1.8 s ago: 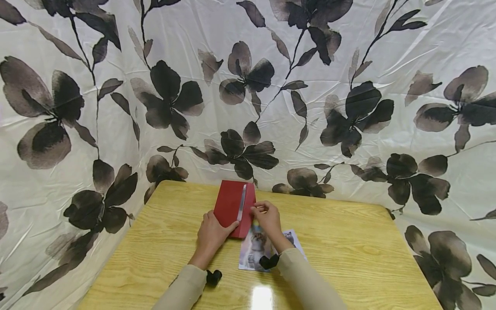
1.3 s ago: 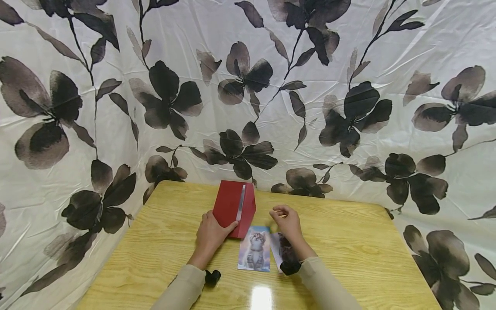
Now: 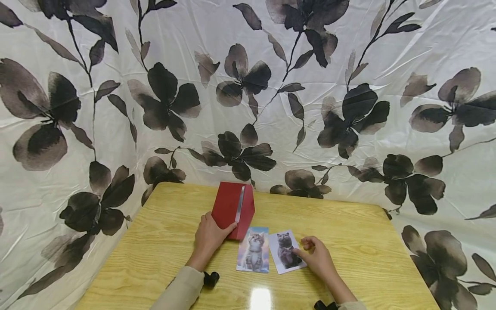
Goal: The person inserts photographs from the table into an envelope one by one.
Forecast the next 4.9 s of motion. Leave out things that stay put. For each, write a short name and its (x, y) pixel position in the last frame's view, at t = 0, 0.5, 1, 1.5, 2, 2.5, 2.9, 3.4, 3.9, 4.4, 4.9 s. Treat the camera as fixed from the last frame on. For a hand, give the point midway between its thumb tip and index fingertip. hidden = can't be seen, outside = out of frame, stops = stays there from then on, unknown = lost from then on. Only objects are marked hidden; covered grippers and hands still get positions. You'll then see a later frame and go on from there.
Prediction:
dark gray cat photograph: (287, 251) (287, 251) (286, 252) (286, 251) (287, 250) (287, 242) (286, 232) (277, 218) (265, 209) (257, 205) (252, 206)
right hand: (289, 244) (288, 251) (288, 253) (289, 253) (291, 250) (293, 244) (291, 235) (281, 223) (270, 214) (261, 210) (255, 211)

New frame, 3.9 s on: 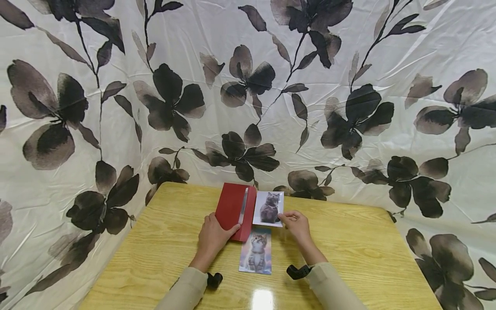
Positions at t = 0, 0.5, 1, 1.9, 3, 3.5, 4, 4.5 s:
dark gray cat photograph: (268, 209) (260, 206) (255, 206) (250, 205) (246, 203) stops
right hand: (273, 215) (264, 211) (258, 212) (249, 207) (240, 207) (238, 210) (244, 210) (257, 216)

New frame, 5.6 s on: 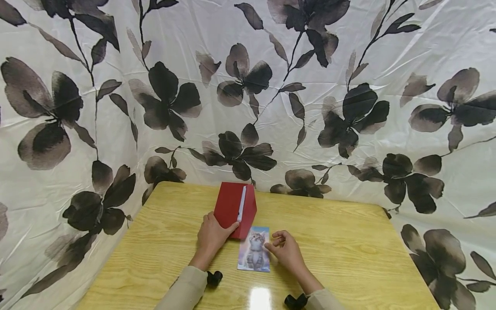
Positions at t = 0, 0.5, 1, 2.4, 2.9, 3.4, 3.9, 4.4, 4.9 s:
pastel kitten photograph: (254, 249) (254, 249) (254, 248) (252, 249) (259, 253) (271, 238) (274, 214) (263, 204) (258, 204)
right hand: (261, 240) (259, 249) (257, 252) (259, 253) (263, 247) (275, 232) (279, 213) (269, 206) (263, 205)

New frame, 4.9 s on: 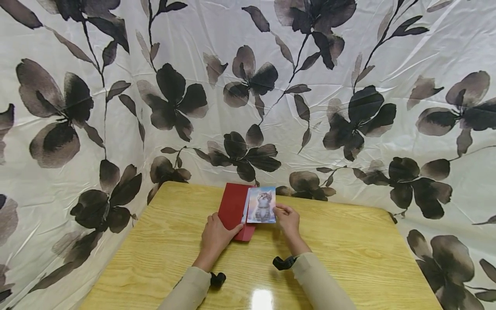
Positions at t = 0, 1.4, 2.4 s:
pastel kitten photograph: (262, 205) (253, 206) (250, 206)
right hand: (267, 206) (253, 206) (245, 205)

